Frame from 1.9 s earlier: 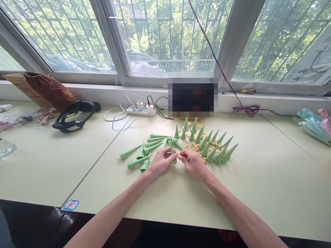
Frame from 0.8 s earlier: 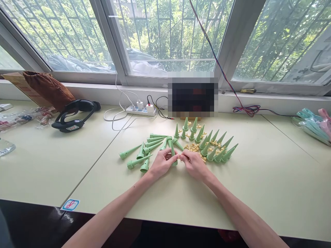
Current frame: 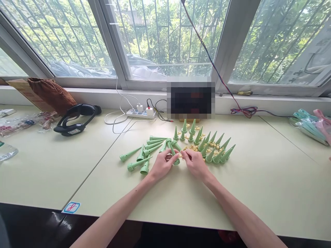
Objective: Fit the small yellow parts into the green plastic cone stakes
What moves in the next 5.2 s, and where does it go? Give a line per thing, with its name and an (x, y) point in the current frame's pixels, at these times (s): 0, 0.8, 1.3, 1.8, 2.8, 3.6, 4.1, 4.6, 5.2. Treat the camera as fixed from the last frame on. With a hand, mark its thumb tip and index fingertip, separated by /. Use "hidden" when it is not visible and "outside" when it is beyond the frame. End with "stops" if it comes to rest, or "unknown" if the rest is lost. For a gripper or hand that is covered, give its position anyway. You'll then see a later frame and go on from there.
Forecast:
green plastic cone stake: (174, 155) (178, 146) (183, 138) (183, 140) stops
green plastic cone stake: (177, 147) (177, 147) (177, 147) (177, 147) (176, 148) (175, 152) (175, 147) (173, 151) (174, 153)
small yellow plastic part: (180, 155) (177, 147) (183, 140) hidden hidden hidden hidden hidden hidden
left hand: (180, 156)/(180, 154) (178, 149)/(177, 149) (181, 142)/(181, 143) (180, 143)/(181, 141) (173, 144)/(172, 145) (171, 146)/(172, 146) (170, 143)/(170, 142) (172, 142)/(172, 142) (174, 143)/(173, 147)
right hand: (182, 151)/(187, 161) (188, 146)/(186, 153) (177, 157)/(183, 165) (177, 158)/(183, 165) (178, 159)/(185, 165) (186, 150)/(184, 153) (187, 156)/(185, 157) (185, 163)/(185, 160) (186, 162)/(185, 162)

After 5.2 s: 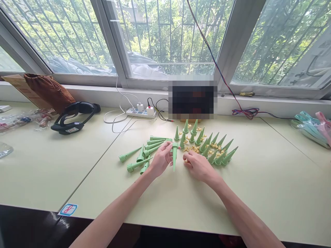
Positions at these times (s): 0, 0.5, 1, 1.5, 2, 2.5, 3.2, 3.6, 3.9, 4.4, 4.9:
green plastic cone stake: (175, 154) (173, 153) (175, 154) (178, 153) (181, 151) (182, 148) (176, 149) (177, 150) stops
small yellow plastic part: (185, 161) hidden hidden hidden hidden hidden (185, 153) stops
left hand: (175, 144)/(174, 148) (177, 146)/(177, 153) (177, 153)/(179, 152) (180, 151)/(179, 155) (182, 150)/(180, 157) (182, 151)/(183, 156) (180, 148)/(177, 154) (181, 149)/(178, 154) stops
right hand: (187, 163)/(185, 163) (188, 162)/(187, 165) (183, 158)/(183, 162) (182, 159)/(182, 162) (183, 157)/(183, 160) (183, 156)/(184, 159) (187, 152)/(186, 152) (188, 150)/(185, 151) (187, 150)/(185, 151) (186, 151)/(183, 152) (186, 151)/(185, 154)

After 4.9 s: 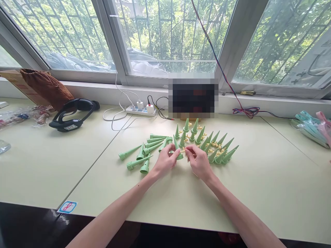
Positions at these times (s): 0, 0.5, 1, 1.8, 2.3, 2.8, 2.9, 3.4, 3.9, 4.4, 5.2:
left hand: (182, 150)/(177, 154) (183, 151)/(177, 155) (183, 152)/(183, 152) (181, 149)/(183, 148) (183, 151)/(183, 151) (183, 151)/(184, 150) (183, 150)/(183, 150) (180, 147)/(181, 148) (180, 148)/(181, 148) stops
right hand: (187, 150)/(185, 153) (187, 149)/(187, 155) (186, 150)/(190, 158) (183, 152)/(183, 157) (184, 153)/(187, 162) (184, 152)/(189, 163) (184, 151)/(187, 161) (183, 153)/(180, 152) (184, 153)/(181, 155) stops

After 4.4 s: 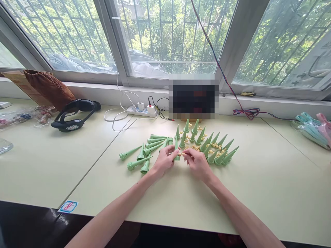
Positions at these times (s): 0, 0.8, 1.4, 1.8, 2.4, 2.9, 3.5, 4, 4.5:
right hand: (185, 154)/(183, 158) (184, 153)/(184, 156) (184, 153)/(179, 152) (184, 153)/(184, 160) (185, 152)/(185, 161) (182, 155)/(181, 156) (183, 155)/(183, 160) (184, 154)/(189, 163) (184, 152)/(187, 161)

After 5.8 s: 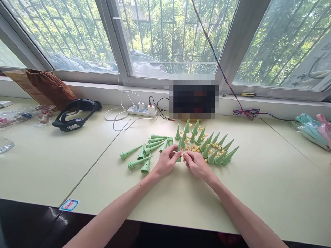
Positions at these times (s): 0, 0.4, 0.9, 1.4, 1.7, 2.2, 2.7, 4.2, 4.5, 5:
green plastic cone stake: (179, 151) (178, 151) (176, 150) (177, 151) (178, 151) (181, 153) (181, 150) (181, 158) (181, 157) (182, 149)
small yellow plastic part: (183, 155) (182, 154) (181, 153) (182, 155) (182, 154) (184, 156) (186, 152) (186, 156) (186, 155) (187, 149)
left hand: (183, 152)/(184, 152) (184, 151)/(184, 151) (181, 148)/(182, 152) (181, 149)/(181, 154) (183, 150)/(182, 153) (183, 155)/(184, 154) (183, 153)/(185, 148) (182, 156)/(182, 154) (182, 155)/(183, 150) (176, 144)/(175, 162)
right hand: (184, 153)/(187, 163) (183, 152)/(186, 161) (183, 154)/(180, 155) (184, 154)/(182, 157) (184, 154)/(184, 158) (185, 154)/(186, 161) (186, 150)/(187, 156) (186, 153)/(188, 159) (186, 152)/(189, 157) (187, 150)/(187, 155)

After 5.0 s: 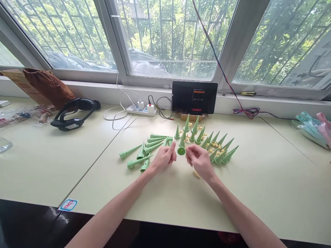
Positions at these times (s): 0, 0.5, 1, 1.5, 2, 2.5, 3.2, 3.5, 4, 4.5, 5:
green plastic cone stake: (182, 149) (180, 154) (181, 153) (181, 154) (182, 151) (183, 154) (182, 157) (182, 155) (183, 151) stops
small yellow plastic part: (186, 149) (184, 152) (185, 155) (185, 158) (186, 153) (186, 150) (186, 154) (187, 155) (186, 153) (185, 151) (185, 155)
left hand: (176, 144)/(175, 161) (181, 149)/(179, 160) (183, 155)/(175, 161) (182, 158)/(179, 162) (181, 152)/(183, 149) (183, 151)/(179, 161) (184, 157)/(180, 158) (183, 156)/(182, 155) (181, 154)/(185, 147) (182, 151)/(180, 159) (185, 157)/(181, 160)

